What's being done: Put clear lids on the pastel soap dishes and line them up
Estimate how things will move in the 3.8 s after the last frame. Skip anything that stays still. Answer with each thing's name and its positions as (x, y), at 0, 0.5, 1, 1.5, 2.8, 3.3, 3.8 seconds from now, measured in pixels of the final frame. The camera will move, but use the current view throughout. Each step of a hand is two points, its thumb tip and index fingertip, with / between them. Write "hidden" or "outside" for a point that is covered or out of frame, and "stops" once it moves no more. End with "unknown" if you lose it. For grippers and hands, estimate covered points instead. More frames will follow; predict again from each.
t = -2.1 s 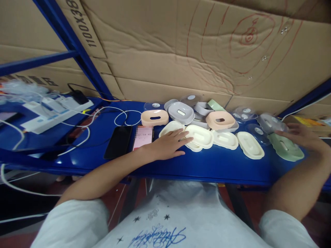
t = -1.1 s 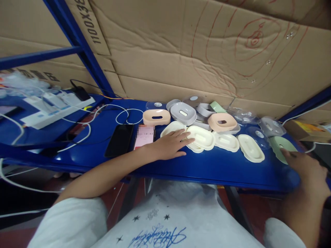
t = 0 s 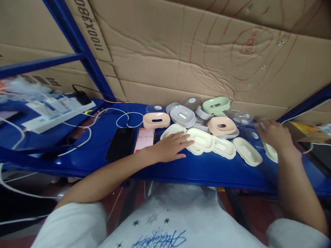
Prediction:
cream scalloped tray: (271, 152) (277, 147) (216, 101) stops
clear lid with sticker: (272, 127) (272, 127) (272, 127) (269, 126) (217, 99) stops
gray-lavender soap dish: (271, 130) (271, 130) (271, 130) (271, 130) (269, 130) (267, 132) (220, 92)
right hand: (253, 127)/(255, 123) (287, 148)/(283, 143) (231, 106)/(228, 101) (261, 125)/(272, 123) (259, 128)/(266, 126) (264, 127)/(271, 127) (221, 101)/(219, 94)

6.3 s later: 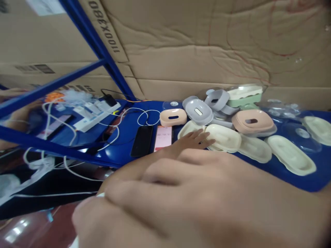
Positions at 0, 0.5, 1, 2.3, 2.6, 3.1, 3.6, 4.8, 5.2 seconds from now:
cream scalloped tray: (318, 130) (318, 130) (318, 130) outside (254, 114) (246, 119) stops
pink soap dish: (173, 117) (173, 117) (173, 117) (173, 117) (173, 117) (173, 117) (173, 117) (203, 153) (203, 169)
cream scalloped tray: (223, 138) (223, 138) (223, 138) (223, 138) (223, 138) (215, 139) (210, 164) (203, 175) (211, 185)
left hand: (204, 155)/(212, 141) (203, 154)/(212, 140) (202, 154)/(212, 140) (203, 152)/(212, 140) (204, 148)/(205, 145) (203, 149)/(200, 145) (192, 141)/(188, 136) (196, 169)/(201, 168) (201, 187)/(205, 182)

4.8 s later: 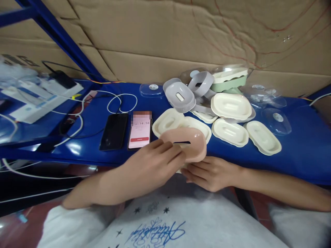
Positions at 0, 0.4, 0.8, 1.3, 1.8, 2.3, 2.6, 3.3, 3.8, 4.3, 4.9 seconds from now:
pink soap dish: (184, 144) (185, 160) (187, 156) (184, 155) (181, 155) (187, 158) (184, 157) (303, 147) (293, 129) (301, 138) (311, 149)
cream scalloped tray: (184, 166) (191, 177) hidden hidden hidden hidden hidden hidden hidden hidden hidden
clear lid with sticker: (152, 90) (152, 90) (152, 90) (147, 90) (144, 74) (188, 156) (184, 154) (307, 144) (296, 126) (305, 135) (315, 146)
left hand: (176, 162)/(182, 159) (182, 177)/(186, 172) (180, 171)/(184, 163) (178, 170)/(184, 161) (176, 170)/(181, 159) (178, 171)/(175, 140) (177, 171)/(178, 143) (181, 170)/(185, 154) (180, 168)/(185, 154) stops
right hand: (189, 181)/(187, 175) (196, 176)/(190, 164) (196, 144)/(188, 134) (150, 102)/(147, 88) (157, 98)/(143, 75) (204, 173)/(193, 156) (193, 172)/(181, 157) (287, 154)/(326, 142) (278, 142)/(304, 127) (289, 150)/(313, 136) (262, 143)/(264, 146)

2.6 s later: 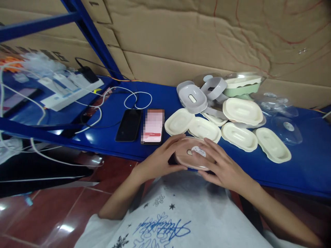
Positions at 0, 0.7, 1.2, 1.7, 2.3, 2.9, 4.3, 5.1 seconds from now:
pink soap dish: (194, 154) (314, 156) (303, 138) (312, 148) (324, 158) stops
clear lid with sticker: (195, 152) (318, 153) (308, 135) (317, 145) (328, 155) stops
left hand: (186, 168)/(190, 140) (189, 167)/(194, 152) (188, 165)/(194, 153) (188, 165)/(194, 153) (188, 165)/(193, 154) (188, 158)/(191, 154) (188, 151)/(188, 153) (188, 155)/(186, 155)
right hand: (201, 170)/(192, 154) (297, 163)/outside (288, 150)/(315, 137) (298, 159)/(325, 147) (273, 146)/(275, 150) (230, 140)/(229, 143) (191, 157)/(188, 153) (215, 146)/(211, 145)

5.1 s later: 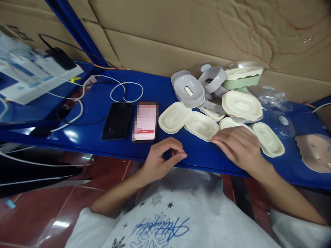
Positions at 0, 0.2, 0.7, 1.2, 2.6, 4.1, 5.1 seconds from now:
clear lid with sticker: (245, 68) (245, 68) (245, 68) (245, 68) (245, 68) (243, 67) (198, 139)
pink soap dish: hidden hidden hidden hidden (195, 134) (198, 142) (197, 143)
cream scalloped tray: (202, 126) (202, 126) (196, 119) (193, 139) (193, 154) (197, 154) hidden
left hand: (186, 153)/(183, 153) (186, 153)/(184, 156) (184, 151)/(193, 141) (188, 153)/(193, 143) (186, 153)/(195, 141) (185, 154)/(195, 146) (185, 154)/(192, 135)
right hand: (214, 143)/(210, 142) (211, 124)/(208, 121) (191, 136)/(186, 119) (214, 148)/(199, 145) (200, 157)/(191, 147) (251, 72)/(254, 54) (208, 158)/(205, 150)

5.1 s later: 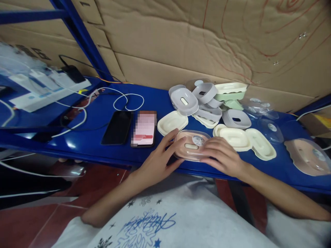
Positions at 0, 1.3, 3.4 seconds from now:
right hand: (202, 162)/(199, 152) (202, 159)/(198, 144) (225, 143)/(218, 133)

